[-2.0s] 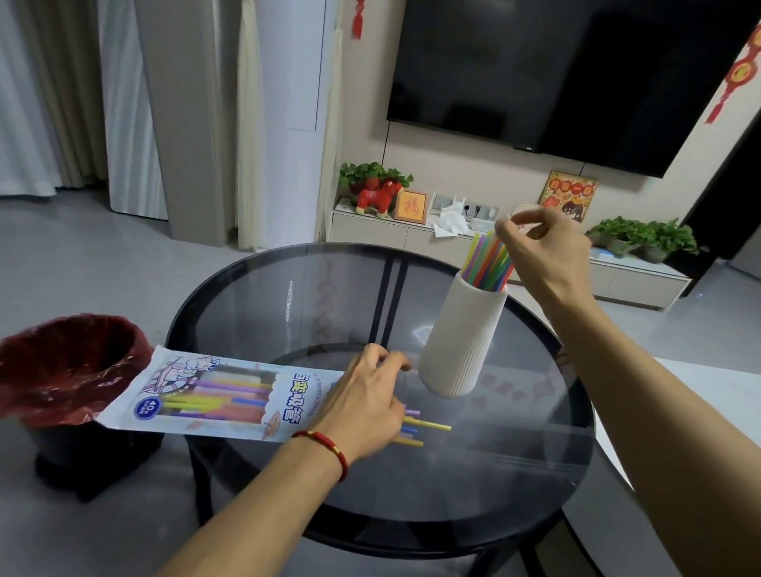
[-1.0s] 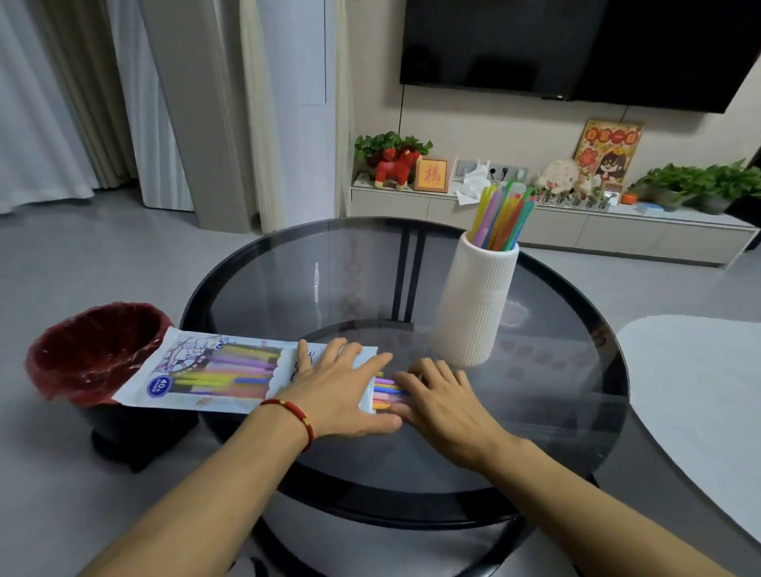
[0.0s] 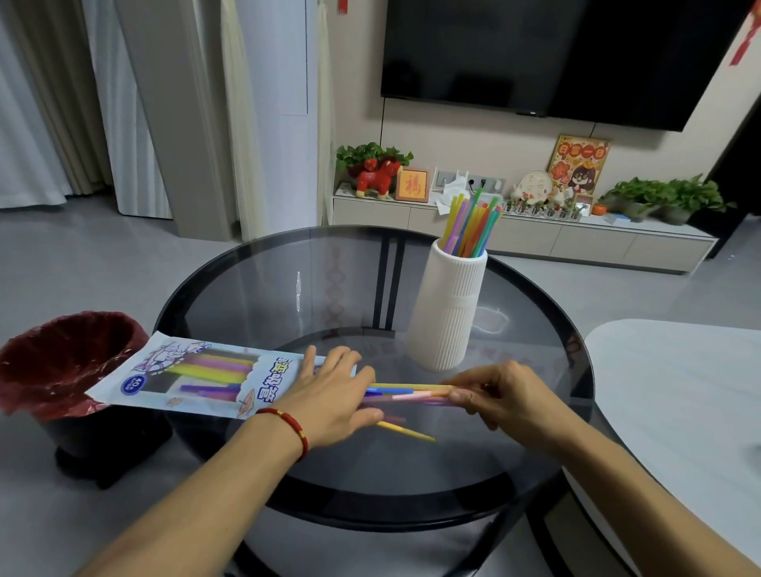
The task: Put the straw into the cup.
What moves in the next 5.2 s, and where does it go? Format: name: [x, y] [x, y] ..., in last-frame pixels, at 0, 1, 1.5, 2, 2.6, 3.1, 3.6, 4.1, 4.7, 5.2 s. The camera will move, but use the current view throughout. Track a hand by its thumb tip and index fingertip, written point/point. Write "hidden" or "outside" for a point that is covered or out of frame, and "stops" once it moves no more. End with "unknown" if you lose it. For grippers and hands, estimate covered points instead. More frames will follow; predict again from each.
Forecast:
bunch of purple, orange and yellow straws: [398, 394] [481, 341] [533, 265] [481, 292] [510, 308] [514, 330] [511, 339] [488, 346] [607, 233] [501, 154]
left hand: [385, 407]/[372, 385] [411, 395]/[413, 366] [423, 403]/[422, 365] [489, 377]/[471, 367] [502, 411]/[490, 398] [420, 383]/[440, 360] [409, 375]/[426, 360] [403, 377]/[417, 359] [397, 366]/[412, 349] [398, 364]/[413, 346]
right hand: [447, 395]/[434, 390] [478, 330]/[459, 350] [528, 252]/[518, 286] [466, 288]/[474, 314] [480, 314]/[489, 338] [479, 340]/[485, 355] [480, 346]/[482, 361] [454, 372]/[461, 374] [527, 227]/[514, 252] [456, 225]/[472, 235]

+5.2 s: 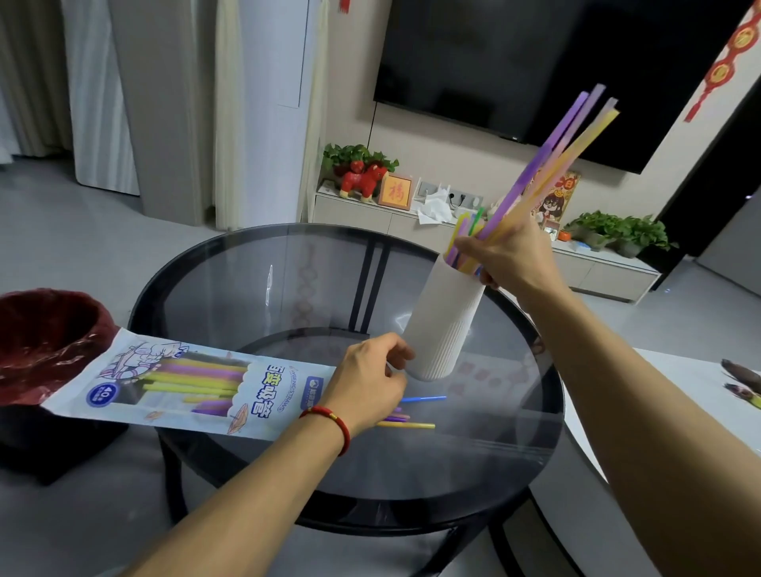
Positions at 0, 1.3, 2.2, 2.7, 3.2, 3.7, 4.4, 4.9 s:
plastic straw wrapper: [200, 388] [200, 388] [226, 390] [207, 381] [190, 389] stops
bunch of purple, orange and yellow straws: [533, 184] [466, 241] hidden hidden hidden hidden hidden hidden
bunch of blue, purple, pink and yellow straws: [398, 415] [398, 415] [374, 414] [406, 405] [511, 328] [476, 322] [600, 275] [527, 172]
left hand: [395, 370]/[411, 354] [375, 368]/[394, 351] [328, 437]/[367, 358] [362, 444]/[385, 360] [424, 375]/[423, 376] [387, 393]/[401, 357] [388, 367]/[403, 350] [390, 368]/[406, 347]
right hand: [461, 241]/[475, 252] [461, 230]/[459, 207] [377, 429]/[395, 408] [442, 411]/[464, 409] [440, 370]/[452, 376] [448, 319]/[451, 344] [538, 255]/[510, 273] [490, 214]/[485, 239]

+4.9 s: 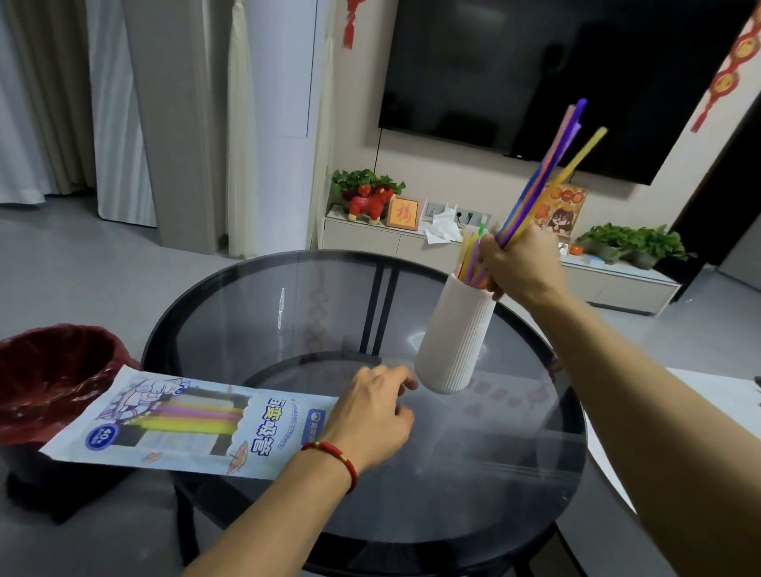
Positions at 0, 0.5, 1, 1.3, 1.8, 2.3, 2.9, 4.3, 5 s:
plastic straw wrapper: [200, 426] [200, 426] [200, 426] [200, 426] [242, 428] [262, 316] [247, 405] [226, 407] [226, 407]
bunch of blue, purple, pink and yellow straws: [531, 196] [501, 236] [475, 261] hidden hidden hidden hidden hidden hidden
bunch of yellow and purple straws: [190, 419] [190, 419] [190, 419] [190, 419] [190, 419] [290, 377] [445, 414] [523, 371] [583, 226]
left hand: [401, 398]/[417, 376] [400, 399]/[412, 359] [387, 396]/[400, 361] [358, 511]/[357, 380] [362, 475]/[382, 379] [348, 399]/[410, 345] [302, 452]/[370, 367] [475, 330]/[429, 292] [497, 304]/[472, 277]
right hand: [496, 239]/[493, 263] [499, 193]/[534, 187] [489, 232]/[484, 224] [440, 324]/[431, 322] [396, 399]/[370, 428] [374, 403]/[360, 413] [502, 391]/[491, 389] [480, 371]/[484, 401] [522, 235]/[510, 263]

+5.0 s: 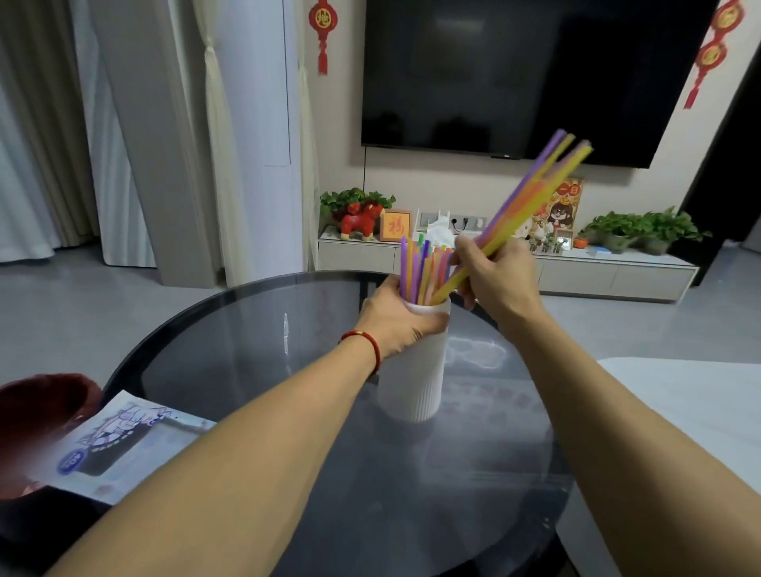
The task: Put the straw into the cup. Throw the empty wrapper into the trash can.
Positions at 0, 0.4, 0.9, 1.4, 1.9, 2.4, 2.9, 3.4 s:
plastic straw wrapper: [149, 450] [149, 450] [149, 450] [149, 450] [174, 466] [6, 489] outside outside
bunch of yellow and purple straws: [509, 220] [450, 252] hidden hidden hidden hidden hidden hidden
right hand: [464, 237]/[455, 268] [439, 235]/[460, 222] unknown

